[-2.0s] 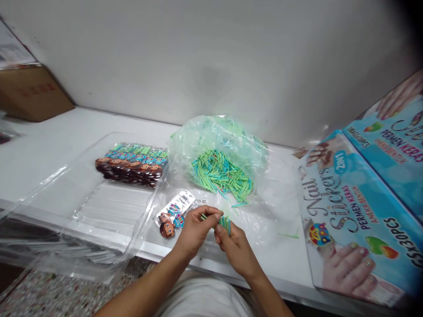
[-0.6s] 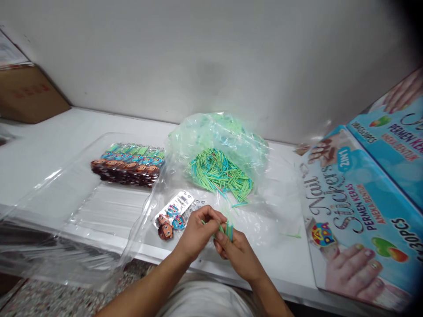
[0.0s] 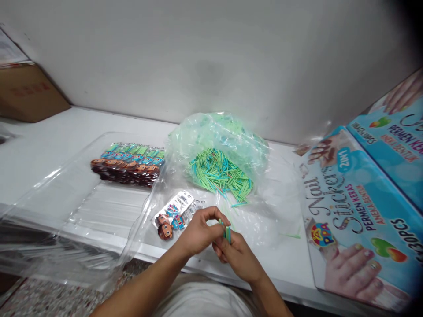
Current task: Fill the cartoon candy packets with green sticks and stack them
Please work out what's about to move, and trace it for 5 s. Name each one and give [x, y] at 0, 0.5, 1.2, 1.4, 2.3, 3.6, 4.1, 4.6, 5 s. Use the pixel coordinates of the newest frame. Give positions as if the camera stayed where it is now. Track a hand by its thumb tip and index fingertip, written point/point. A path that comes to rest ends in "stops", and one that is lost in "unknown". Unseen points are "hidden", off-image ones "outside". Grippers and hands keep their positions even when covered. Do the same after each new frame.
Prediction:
bunch of green and blue sticks: [227, 232] [228, 219] [254, 213] [239, 211] [207, 203] [217, 217] [215, 224] hidden hidden
cartoon candy packet: hidden hidden hidden [197, 236] [197, 236] [206, 218] [207, 227] [202, 222] [196, 216]
left hand: [224, 229]/[228, 227] [228, 233]/[237, 228] [234, 213]/[235, 219] [235, 213]/[235, 220] [180, 195]/[189, 198] [206, 219]/[211, 217] [212, 229]/[214, 233] [222, 235]/[225, 233] [209, 207]/[210, 206]
right hand: [217, 234]/[219, 251] [227, 230]/[221, 224] [254, 217]/[251, 222] [240, 215]/[236, 216] [204, 203]/[207, 209] [219, 224]/[224, 226] [217, 228]/[209, 206] [197, 229]/[189, 206] [203, 220]/[202, 213]

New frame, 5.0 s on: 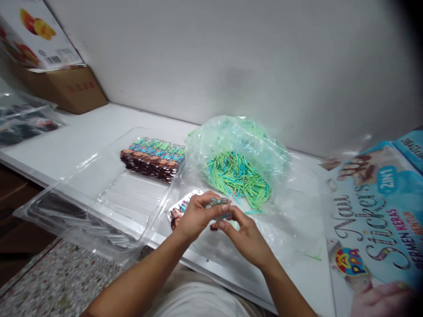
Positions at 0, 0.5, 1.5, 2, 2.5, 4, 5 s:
cartoon candy packet: [219, 211] [226, 221] [132, 141] [135, 146] [142, 146] hidden hidden
cartoon candy packet: [181, 219] [181, 219] [181, 219] [181, 219] [181, 219] [211, 214] [206, 208]
left hand: [228, 206]/[228, 206] [225, 204]/[221, 196] [133, 135]/[127, 121] [140, 144]/[140, 136] [149, 142]/[147, 140] [214, 218]/[210, 222] [209, 202]/[203, 186]
right hand: [219, 219]/[218, 212] [221, 222]/[222, 215] [230, 217]/[226, 218] [231, 221]/[226, 224] [224, 224]/[221, 226] [218, 213]/[214, 214] [255, 198]/[258, 196]

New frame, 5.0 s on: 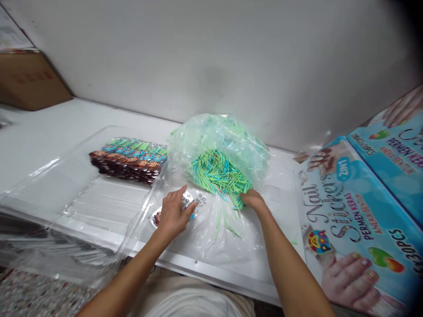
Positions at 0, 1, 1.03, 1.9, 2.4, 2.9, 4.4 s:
bunch of green and blue sticks: [240, 200] [226, 213] [226, 215] [226, 221] [225, 223] [226, 224] [223, 227]
left hand: [194, 203]/[188, 186] [199, 195]/[212, 192] [203, 195]/[215, 194] [221, 220]/[223, 218] [219, 222]/[221, 220] [226, 222]/[227, 221] [223, 227]/[229, 225]
right hand: [240, 194]/[242, 191] [225, 210]/[215, 214] [226, 211]/[216, 216] [223, 225]/[216, 226] [223, 228]/[218, 235] [222, 229]/[220, 237] [221, 232]/[218, 242]

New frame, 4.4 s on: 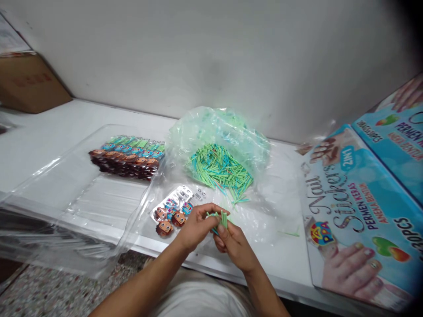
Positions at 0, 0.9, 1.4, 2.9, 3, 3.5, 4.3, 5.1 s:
cartoon candy packet: [188, 208] [188, 208] [188, 208] [188, 208] [188, 208] [188, 208] [193, 214] [201, 220]
bunch of green and blue sticks: [221, 220] [222, 222] [218, 222] [249, 214] [235, 218] [218, 217] [208, 206] [225, 216]
left hand: [221, 219]/[227, 217] [221, 219]/[221, 222] [221, 224]/[226, 223] [234, 214]/[225, 199] [229, 205]/[226, 192] [202, 209]/[204, 197] [207, 219]/[209, 210] [217, 223]/[209, 228]
right hand: [219, 225]/[216, 234] [218, 227]/[214, 236] [217, 227]/[215, 234] [246, 219]/[243, 226] [233, 225]/[233, 233] [214, 223]/[213, 227] [212, 211]/[215, 216] [226, 224]/[229, 230]

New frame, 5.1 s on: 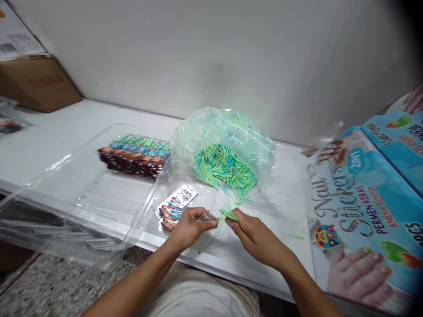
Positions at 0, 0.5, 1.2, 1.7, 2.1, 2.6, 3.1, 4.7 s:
cartoon candy packet: [206, 217] [205, 218] [206, 217] [212, 222] [208, 221] [210, 222] [217, 221] [197, 200]
bunch of green and blue sticks: [229, 215] [224, 219] [226, 216] [222, 224] [223, 223] [223, 224] [220, 221] hidden
left hand: [221, 222]/[212, 227] [217, 220]/[213, 224] [217, 220]/[216, 225] [211, 223]/[217, 224] [213, 225]/[215, 228] [213, 223]/[216, 224] [227, 229]/[226, 234] [188, 201]/[190, 200]
right hand: [230, 223]/[233, 229] [225, 227]/[228, 232] [227, 223]/[228, 228] [225, 232]/[231, 236] [224, 232]/[231, 235] [226, 232]/[234, 234] [204, 228]/[211, 206] [203, 217]/[205, 211]

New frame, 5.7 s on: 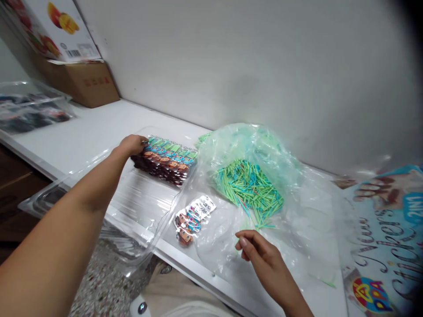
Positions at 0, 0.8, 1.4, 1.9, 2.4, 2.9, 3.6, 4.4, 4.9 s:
cartoon candy packet: [194, 222] [196, 221] [223, 268] [229, 258] [221, 262] [221, 262] [225, 253] stops
bunch of green and blue sticks: hidden hidden hidden hidden hidden [251, 213] [259, 212] [260, 225] [254, 226]
right hand: [244, 240]/[237, 239] [211, 211]/[215, 206] [249, 241]/[243, 238] [262, 249]/[261, 252] [243, 237]/[243, 235] [254, 202]/[253, 201] [260, 208]/[261, 207] [269, 211]/[260, 220] [262, 220]/[250, 228]

